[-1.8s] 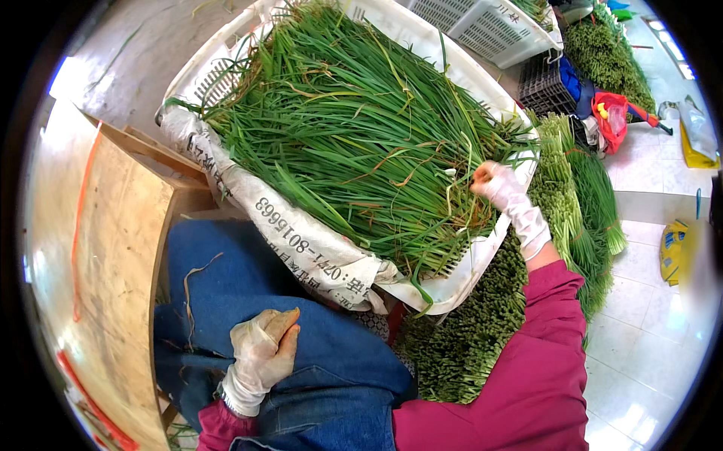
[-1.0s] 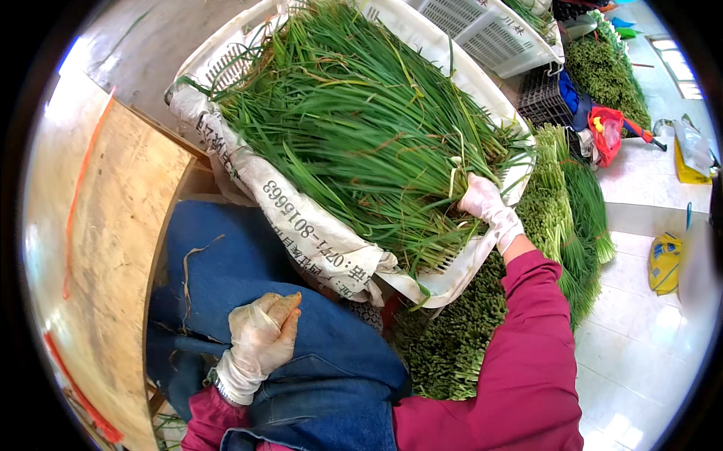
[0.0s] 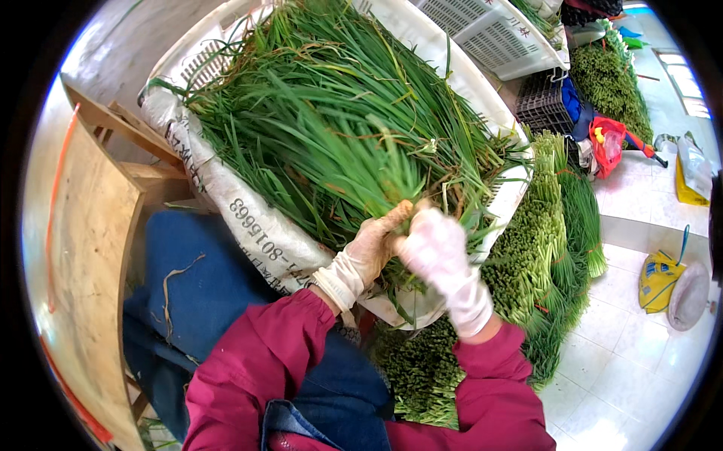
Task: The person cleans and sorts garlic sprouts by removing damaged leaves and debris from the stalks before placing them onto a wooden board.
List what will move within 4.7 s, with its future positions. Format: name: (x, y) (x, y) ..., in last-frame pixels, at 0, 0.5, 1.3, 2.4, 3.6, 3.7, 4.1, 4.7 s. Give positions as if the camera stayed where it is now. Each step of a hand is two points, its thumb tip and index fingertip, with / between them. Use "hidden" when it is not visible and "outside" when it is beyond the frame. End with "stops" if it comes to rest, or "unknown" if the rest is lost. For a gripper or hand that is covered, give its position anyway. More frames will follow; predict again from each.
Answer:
bunch of garlic sprouts: (356, 163) (343, 177) (302, 170) (137, 450) (149, 371) (145, 380) hidden hidden
left hand: (398, 207)/(412, 205) (364, 200)/(386, 203) (307, 205)/(328, 212) outside outside/(153, 437) outside/(149, 447) unknown
right hand: (405, 242)/(419, 225) (486, 193)/(483, 186) (412, 196)/(405, 191) (169, 408)/(149, 382) (137, 432)/(139, 409) outside/(135, 441) unknown

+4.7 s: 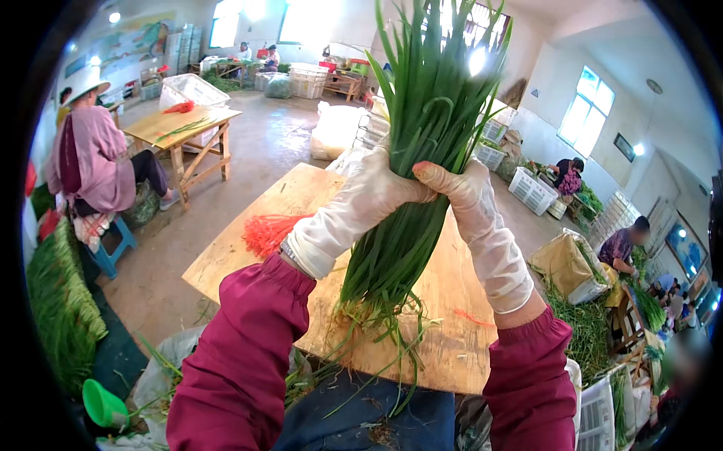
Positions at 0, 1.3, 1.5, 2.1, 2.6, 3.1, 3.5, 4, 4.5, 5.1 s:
bunch of garlic sprouts: (416, 169) (432, 200) (428, 215) (405, 237) (394, 228) (401, 225) (403, 220) (418, 225) (405, 223) (422, 242)
left hand: (429, 195)/(423, 167) (347, 162)/(358, 160) (270, 183)/(303, 184) (300, 321)/(303, 310) (293, 298)/(305, 271) (289, 320)/(280, 300) (397, 313)/(365, 284) (360, 326)/(346, 302) (340, 323)/(330, 293) (242, 313)/(249, 300)
right hand: (416, 166)/(418, 148) (440, 106)/(442, 110) (458, 102)/(459, 107) (455, 107)/(450, 117) (489, 86)/(481, 92) (430, 111)/(439, 112) (436, 123)/(432, 108) (471, 86)/(484, 95) (473, 86)/(485, 96) (477, 122)/(479, 130)

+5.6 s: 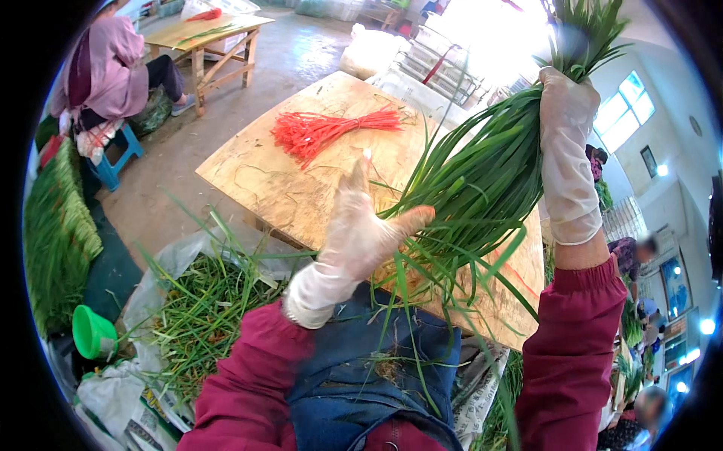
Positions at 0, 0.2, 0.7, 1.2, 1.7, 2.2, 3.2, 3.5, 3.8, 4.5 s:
bunch of garlic sprouts: (486, 169) (478, 178) (480, 176) (484, 181) (480, 179) (484, 185) (493, 182) (497, 182) (493, 185) (499, 188)
left hand: (427, 216)/(363, 156) (395, 228)/(354, 192) (405, 257)/(389, 226) (310, 309)/(316, 308) (377, 263)/(369, 239) (233, 331)/(229, 335) (399, 234)/(388, 212) (408, 230)/(405, 219) (400, 230)/(400, 230) (197, 328)/(196, 330)
right hand: (549, 73)/(556, 80) (544, 69)/(554, 78) (547, 71)/(554, 82) (561, 92)/(566, 104) (556, 93)/(560, 108) (568, 91)/(564, 109) (573, 95)/(571, 117) (573, 93)/(568, 113) (575, 93)/(569, 109) (584, 95)/(581, 106)

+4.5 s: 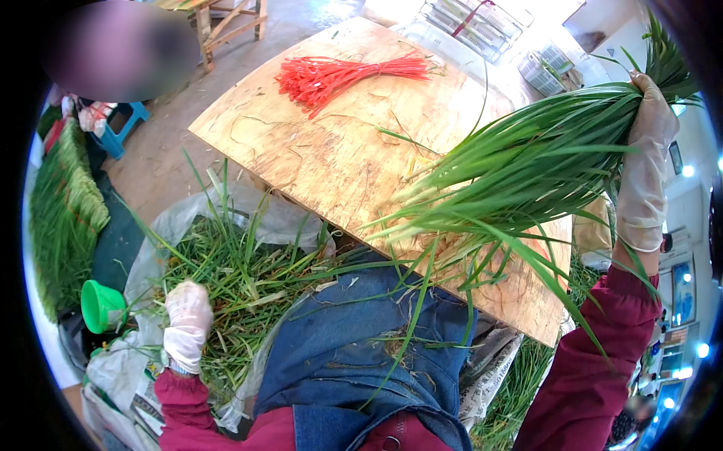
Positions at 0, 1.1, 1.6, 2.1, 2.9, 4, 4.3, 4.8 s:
bunch of garlic sprouts: (537, 158) (544, 158) (537, 158) (555, 171) (555, 204) (533, 180) (544, 192) (540, 198)
left hand: (198, 299)/(197, 301) (442, 195)/(437, 184) (402, 230)/(408, 218) (353, 214)/(358, 188) (394, 248)/(392, 241) (154, 139)/(192, 115) (171, 288)/(171, 292) (409, 236)/(395, 230)
right hand: (636, 73)/(632, 85) (626, 77)/(629, 92) (629, 81)/(626, 96) (663, 105)/(655, 89) (668, 109)/(654, 89) (657, 100)/(646, 87) (662, 114)/(654, 104) (676, 127)/(665, 104)

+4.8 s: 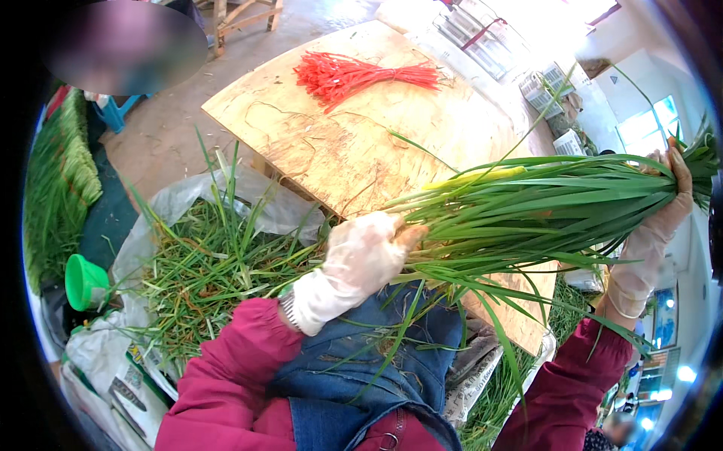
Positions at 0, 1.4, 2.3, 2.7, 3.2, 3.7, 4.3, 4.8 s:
bunch of garlic sprouts: (542, 209) (545, 226) (557, 223) (547, 226) (541, 230) (537, 230) (541, 234) (548, 234)
single garlic sprout: hidden hidden hidden hidden hidden hidden (348, 301) (225, 198)
left hand: (414, 235)/(399, 228) (397, 225)/(398, 206) (463, 241)/(464, 215) (407, 254)/(412, 252) (391, 289)/(384, 269) (422, 245)/(435, 235) (242, 286)/(254, 283) (73, 176)/(85, 173)
right hand: (672, 156)/(664, 135) (675, 173)/(667, 151) (673, 198)/(667, 168) (665, 190)/(660, 170) (672, 193)/(666, 171) (671, 198)/(667, 179) (670, 198)/(665, 178) (666, 209)/(662, 192)

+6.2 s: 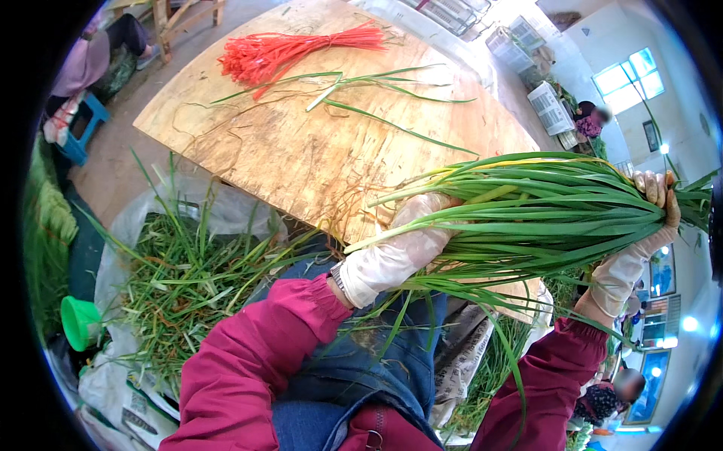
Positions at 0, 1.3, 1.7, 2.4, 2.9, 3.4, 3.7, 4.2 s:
bunch of garlic sprouts: (537, 214) (490, 186) (507, 200) (493, 246) (425, 225) (423, 223) (435, 216) (441, 211)
handful of withered leaves and sheaths: hidden hidden hidden hidden (272, 306) (195, 350) (74, 377) hidden
left hand: (459, 222)/(465, 212) (197, 309)/(204, 318) (190, 316)/(180, 287) (302, 256)/(369, 258) (296, 312)/(297, 321) (190, 363)/(194, 356) unknown
right hand: (670, 194)/(665, 173) (635, 138)/(629, 125) (654, 170)/(654, 160) (652, 154)/(651, 152) (545, 144)/(539, 140) (524, 152)/(521, 155) (539, 158)/(533, 156) (548, 156)/(544, 161)

